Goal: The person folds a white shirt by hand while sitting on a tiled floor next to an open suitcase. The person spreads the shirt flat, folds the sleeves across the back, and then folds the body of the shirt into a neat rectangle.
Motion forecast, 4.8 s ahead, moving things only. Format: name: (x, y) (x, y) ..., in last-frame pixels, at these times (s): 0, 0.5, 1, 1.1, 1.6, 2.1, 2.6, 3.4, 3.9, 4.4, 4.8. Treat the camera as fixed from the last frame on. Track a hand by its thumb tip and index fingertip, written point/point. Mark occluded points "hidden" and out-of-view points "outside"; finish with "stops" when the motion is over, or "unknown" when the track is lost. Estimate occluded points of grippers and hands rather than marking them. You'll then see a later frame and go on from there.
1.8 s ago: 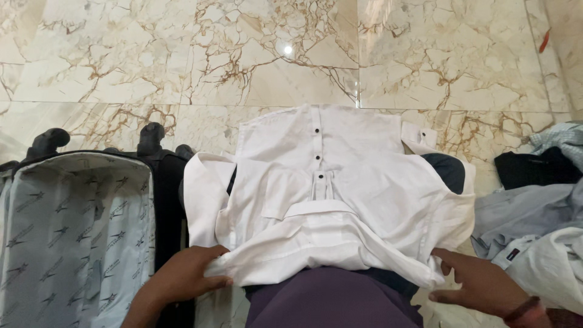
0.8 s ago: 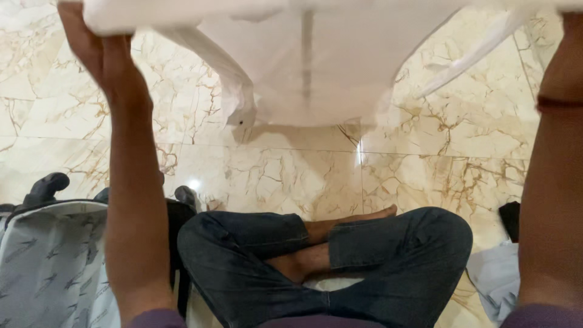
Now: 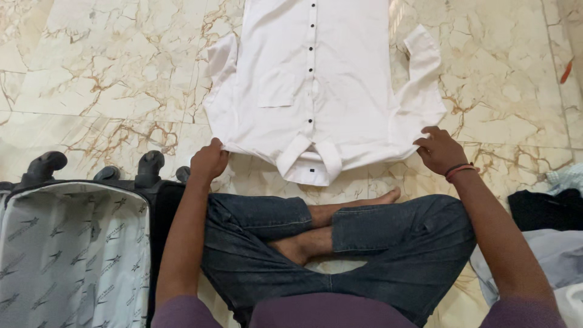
white long-sleeved shirt with black buttons: (314, 68) (244, 182) (315, 98) (338, 87) (364, 71) (351, 83) (347, 85) (344, 82) (345, 91) (341, 83) (337, 78)
left hand: (226, 150)/(218, 146) (69, 147)/(89, 131) (259, 4)/outside (296, 4)/outside (313, 145)/(294, 118) (288, 156)/(266, 127) (265, 150)/(265, 149) (258, 137)/(260, 134) (258, 158)/(262, 157) (245, 131)/(249, 132) (243, 96)/(247, 95)
right hand: (421, 149)/(416, 144) (425, 307)/(405, 303) (459, 67)/(450, 68) (487, 77)/(480, 77) (448, 136)/(463, 122) (441, 148)/(444, 142) (414, 156)/(408, 155) (396, 155)/(392, 152) (435, 163)/(429, 163) (445, 133)/(431, 125) (433, 80)/(426, 80)

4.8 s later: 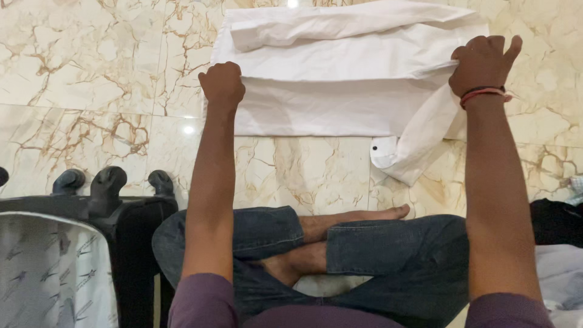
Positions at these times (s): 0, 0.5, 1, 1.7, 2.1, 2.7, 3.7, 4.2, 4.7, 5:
white long-sleeved shirt with black buttons: (351, 73) (344, 69) (348, 76) (377, 119) (377, 119) (377, 119) (368, 89) (368, 101) (393, 160) (405, 185)
left hand: (229, 83)/(235, 82) (303, 105)/(290, 79) (264, 124)/(232, 103) (379, 208)/(360, 192) (373, 274)/(353, 252) (356, 273)/(351, 264) (350, 180)/(341, 147) (332, 183)/(316, 154) (392, 225)/(380, 186) (385, 230)/(371, 198)
right hand: (467, 67)/(457, 66) (364, 86)/(376, 64) (390, 112)/(415, 95) (356, 159)/(363, 148) (367, 250)/(379, 254) (368, 279)/(375, 280) (443, 167)/(448, 160) (447, 172)/(450, 161) (456, 192)/(455, 177) (399, 198)/(387, 176)

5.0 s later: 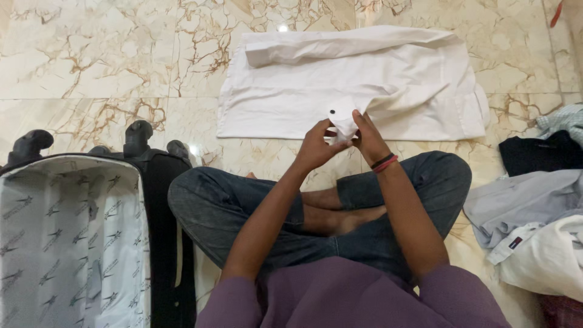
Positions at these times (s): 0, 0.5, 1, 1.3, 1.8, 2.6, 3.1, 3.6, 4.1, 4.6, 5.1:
white long-sleeved shirt with black buttons: (351, 84) (346, 89) (345, 86) (345, 85) (346, 85) (343, 86) (340, 85) (339, 85) (338, 84) (342, 84) (344, 84)
left hand: (350, 143)/(338, 123) (317, 126)/(318, 123) (338, 145)/(331, 132) (339, 149)/(337, 143) (325, 138)/(329, 131) (330, 162)/(333, 141) (322, 154)/(321, 147) (318, 165)/(323, 157) (324, 152)/(327, 147) (323, 145)/(325, 140) (338, 153)/(337, 148)
right hand: (356, 112)/(349, 106) (349, 136)/(362, 122) (361, 133)/(362, 118) (370, 125)/(364, 119) (359, 125)/(365, 128) (359, 134)/(363, 130) (358, 127)/(367, 128) (346, 109)/(354, 113) (319, 125)/(330, 125) (336, 136)/(335, 129) (345, 144)/(342, 148)

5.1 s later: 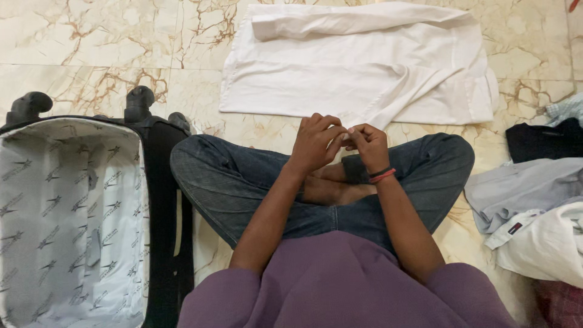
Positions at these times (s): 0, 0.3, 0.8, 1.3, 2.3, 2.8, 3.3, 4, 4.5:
left hand: (345, 136)/(345, 131) (346, 135)/(338, 139) (341, 131)/(326, 139) (332, 123)/(327, 118) (339, 128)/(324, 133) (344, 135)/(335, 137) (344, 131)/(339, 132) (345, 136)/(335, 139) (346, 133)/(332, 136)
right hand: (353, 129)/(349, 132) (355, 129)/(355, 126) (345, 134)/(347, 130) (347, 137)/(354, 133) (350, 145)/(363, 135) (351, 137)/(363, 122) (348, 137)/(358, 119) (350, 140)/(361, 123) (346, 132)/(358, 119)

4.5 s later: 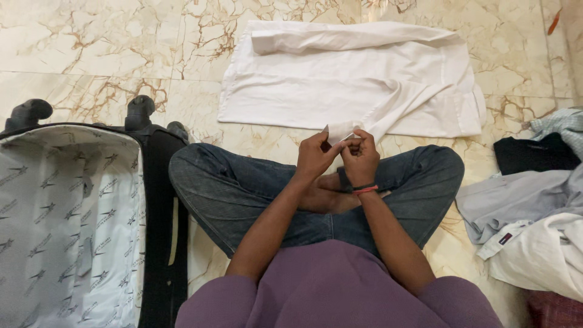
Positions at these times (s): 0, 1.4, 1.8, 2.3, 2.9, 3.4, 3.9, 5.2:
left hand: (343, 143)/(329, 145) (341, 143)/(331, 146) (329, 145)/(323, 148) (332, 143)/(324, 142) (332, 145)/(326, 147) (333, 145)/(328, 142) (332, 145)/(327, 141) (331, 140)/(329, 139)
right hand: (343, 142)/(354, 130) (346, 144)/(356, 132) (331, 146)/(338, 134) (338, 143)/(345, 130) (339, 146)/(342, 137) (337, 145)/(341, 136) (337, 143)/(342, 134) (336, 139)/(342, 130)

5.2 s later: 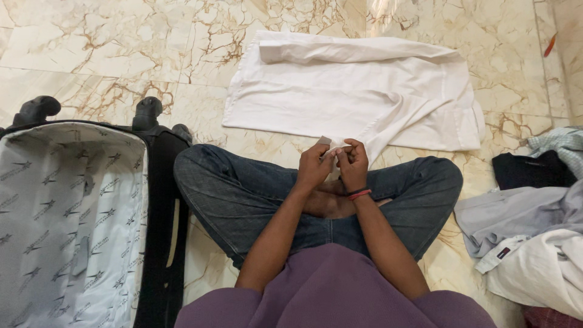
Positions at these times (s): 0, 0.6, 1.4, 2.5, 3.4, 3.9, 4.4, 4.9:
white long-sleeved shirt with black buttons: (353, 89) (352, 90) (352, 86) (361, 79) (364, 70) (358, 72) stops
left hand: (333, 151)/(331, 150) (334, 151)/(333, 151) (327, 148)/(326, 150) (330, 115)/(325, 109) outside outside outside outside
right hand: (338, 150)/(344, 142) (336, 151)/(344, 141) (333, 154)/(338, 142) (361, 150)/(366, 135) (418, 102)/(417, 104) (412, 97)/(407, 84) (450, 68)/(453, 66) (452, 72)/(457, 69)

